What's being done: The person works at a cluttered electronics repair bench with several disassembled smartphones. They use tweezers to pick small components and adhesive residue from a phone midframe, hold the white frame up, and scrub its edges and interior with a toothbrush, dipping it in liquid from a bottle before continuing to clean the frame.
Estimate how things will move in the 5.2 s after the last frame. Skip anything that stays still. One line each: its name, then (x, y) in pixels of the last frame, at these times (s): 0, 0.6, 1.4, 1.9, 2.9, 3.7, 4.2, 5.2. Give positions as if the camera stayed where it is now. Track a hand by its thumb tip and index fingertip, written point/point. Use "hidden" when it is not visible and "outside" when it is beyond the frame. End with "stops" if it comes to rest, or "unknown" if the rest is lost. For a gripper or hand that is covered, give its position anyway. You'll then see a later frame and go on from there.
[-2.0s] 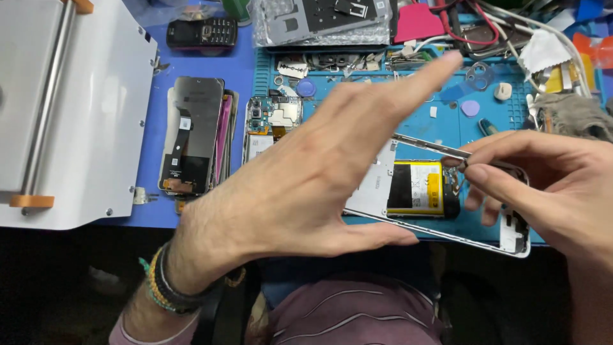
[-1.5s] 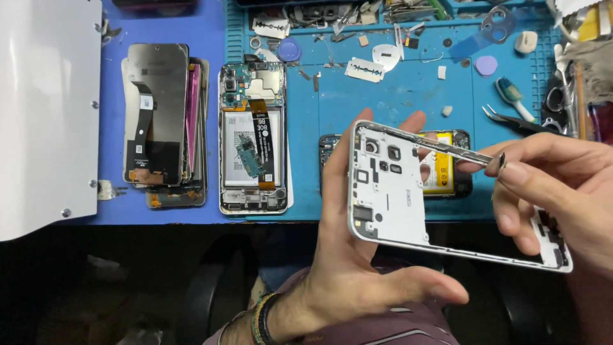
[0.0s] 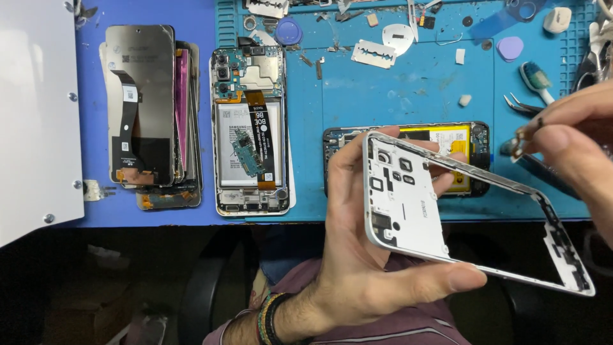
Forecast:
white phone midframe: (426, 209) (391, 203) (397, 198) (402, 198) (412, 193) (419, 196) (419, 198) (421, 192)
small flex cable with button: (523, 139) (505, 125) (506, 120) stops
black curved tweezers: (536, 111) (536, 111) (590, 113) (548, 106) (519, 168) (502, 184) (498, 180) (498, 177)
small white cotton wad: (465, 100) (465, 100) (465, 100) (465, 100) (457, 162) (438, 167) (438, 163) (440, 158)
left hand: (461, 282)/(386, 129) (412, 248)/(340, 113) (417, 248)/(345, 113) (424, 252)/(351, 114) (442, 249)/(375, 109) (458, 265)/(363, 115) (459, 268)/(360, 115) (461, 257)/(365, 108)
right hand: (549, 133)/(542, 119) (520, 113)/(522, 102) (568, 123)/(586, 106) (543, 118)/(538, 94) (522, 173)/(514, 156) (499, 208)/(472, 177) (493, 200)/(471, 169) (498, 196)/(468, 164)

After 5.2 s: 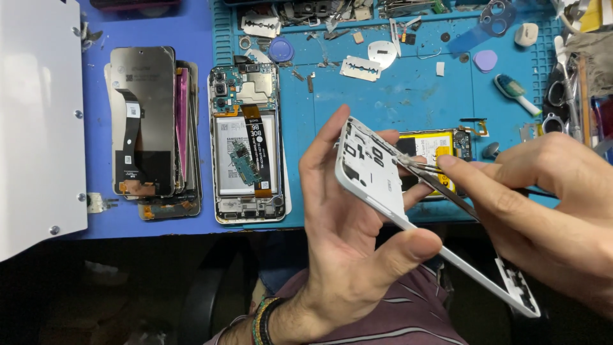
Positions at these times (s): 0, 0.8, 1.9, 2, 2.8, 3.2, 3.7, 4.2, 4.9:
white phone midframe: (393, 192) (403, 187) (395, 193) (398, 193) (389, 184) (386, 185) (369, 177) (338, 166) (342, 170)
black curved tweezers: (460, 175) (470, 168) (460, 169) (459, 167) (457, 162) (455, 161) (462, 162) (464, 180) (447, 193)
small white cotton wad: (418, 162) (424, 156) (421, 155) (422, 156) (412, 146) (410, 145) (418, 153) (426, 156) (405, 179)
left hand: (427, 250)/(342, 117) (442, 248)/(350, 110) (430, 255)/(338, 113) (433, 258)/(345, 113) (427, 245)/(331, 107) (422, 247)/(326, 108) (401, 238)/(317, 106) (267, 160)/(316, 84) (279, 151)/(329, 89)
right hand: (475, 197)/(443, 166) (490, 189)/(469, 159) (470, 191)/(454, 160) (474, 195)/(454, 159) (473, 184)/(448, 156) (473, 184)/(447, 154) (478, 183)/(458, 153) (472, 197)/(469, 158) (454, 213)/(447, 188)

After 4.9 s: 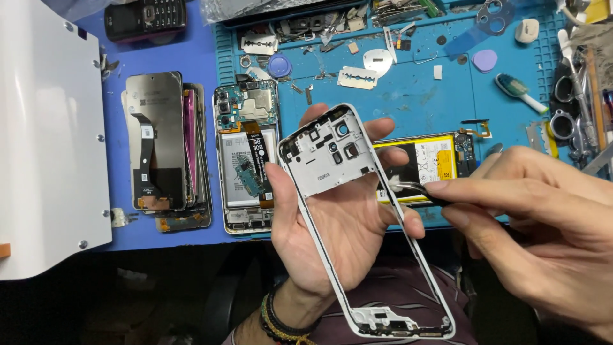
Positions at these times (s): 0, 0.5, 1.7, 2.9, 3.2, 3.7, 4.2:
white phone midframe: (335, 177) (342, 177) (347, 179) (351, 182) (367, 199) (324, 185) (339, 190)
black curved tweezers: (441, 196) (435, 187) (434, 178) (435, 181) (472, 203) (526, 189) (499, 102)
small white cotton wad: (395, 184) (396, 176) (403, 172) (408, 178) (432, 203) (486, 180) (453, 94)
left hand: (273, 162)/(319, 100) (276, 158)/(326, 100) (286, 164)/(336, 108) (289, 164)/(343, 110) (300, 188)/(378, 115) (241, 213)/(306, 95) (269, 190)/(321, 104)
right hand: (449, 216)/(439, 191) (448, 207)/(432, 185) (472, 205)/(434, 185) (472, 204)/(438, 187) (499, 212)/(467, 202) (540, 187)/(508, 171) (508, 106)/(495, 92)

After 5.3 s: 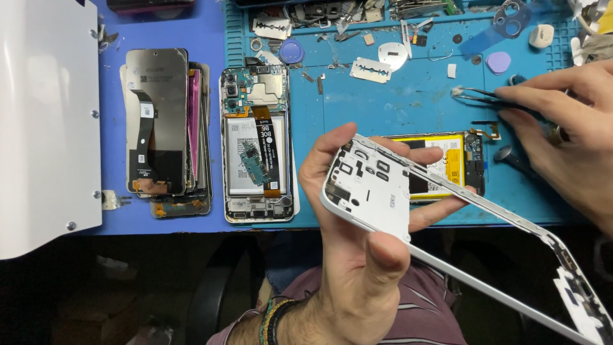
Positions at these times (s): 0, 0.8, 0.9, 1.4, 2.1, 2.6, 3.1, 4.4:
white phone midframe: (398, 203) (409, 189) (409, 187) (393, 182) (418, 151) (417, 136) stops
black curved tweezers: (508, 103) (511, 103) (512, 102) (542, 93) stops
small white cotton wad: (457, 91) (457, 93) (457, 93) (471, 83) stops
short green and white toothbrush: (517, 81) (517, 81) (517, 81) (517, 81) (517, 81) (517, 81) hidden (478, 122)
left hand: (390, 246)/(346, 127) (344, 168)/(408, 105) (342, 162)/(416, 106) (336, 170)/(381, 103) (366, 278)/(341, 240) (379, 258)/(377, 262) (408, 252)/(419, 253) (443, 201)/(460, 142)
right hand: (513, 112)/(505, 90) (538, 114)/(538, 85) (541, 117)/(539, 87) (500, 282)/(526, 222) (473, 238)/(481, 232) outside (549, 72)/(555, 52) (534, 142)/(542, 107)

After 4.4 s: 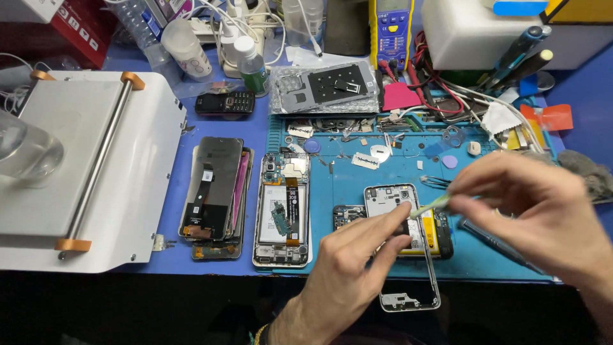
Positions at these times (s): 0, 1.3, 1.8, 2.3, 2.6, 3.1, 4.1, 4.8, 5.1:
white phone midframe: (395, 213) (395, 213) (395, 213) (395, 213) (395, 213) (395, 213) (415, 237) (406, 263) (415, 264)
short green and white toothbrush: (431, 206) (119, 287) (136, 287) (190, 301) (225, 297) (497, 253) (489, 282) (538, 248) (493, 253)
clear spray bottle: (23, 149) (49, 301) (70, 326) outside outside hidden hidden hidden hidden
left hand: (407, 244)/(409, 205) outside/(90, 329) outside/(103, 325) (168, 334)/(181, 319) (238, 324)/(221, 321) (408, 319)/(391, 314) (389, 299)/(414, 283) (352, 215)/(412, 213) (366, 212)/(443, 231)
right hand: (457, 212)/(455, 192) outside (38, 331)/(57, 288) outside (27, 239)/(47, 179) (497, 269)/(481, 245) (483, 313)/(488, 290) (527, 266)/(509, 256) (497, 256)/(486, 246)

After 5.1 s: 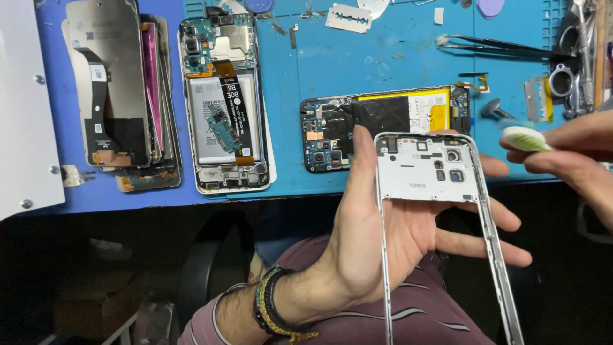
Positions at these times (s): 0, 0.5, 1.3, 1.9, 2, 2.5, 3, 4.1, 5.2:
white phone midframe: (428, 194) (558, 193) (582, 212) (579, 196) (573, 190) (567, 185) (567, 186) (553, 193) (529, 177)
short green and white toothbrush: (527, 140) (563, 169) (547, 163) (531, 152) (534, 143) (546, 144) (542, 140) (515, 134) (549, 136)
left hand: (357, 126)/(482, 142) (483, 114)/(581, 157) (517, 137)/(592, 172) (504, 125)/(585, 155) (499, 124)/(577, 150) (499, 119)/(585, 153) (499, 118)/(581, 142) (484, 124)/(562, 137) (458, 109)/(557, 127)
right hand: (544, 158)/(528, 142) (594, 182)/(602, 167) (582, 168)/(574, 159) (571, 156)/(568, 147) (584, 163)/(579, 131) (577, 152)/(575, 147) (572, 150)/(571, 139) (553, 144)/(552, 135) (592, 137)/(583, 133)

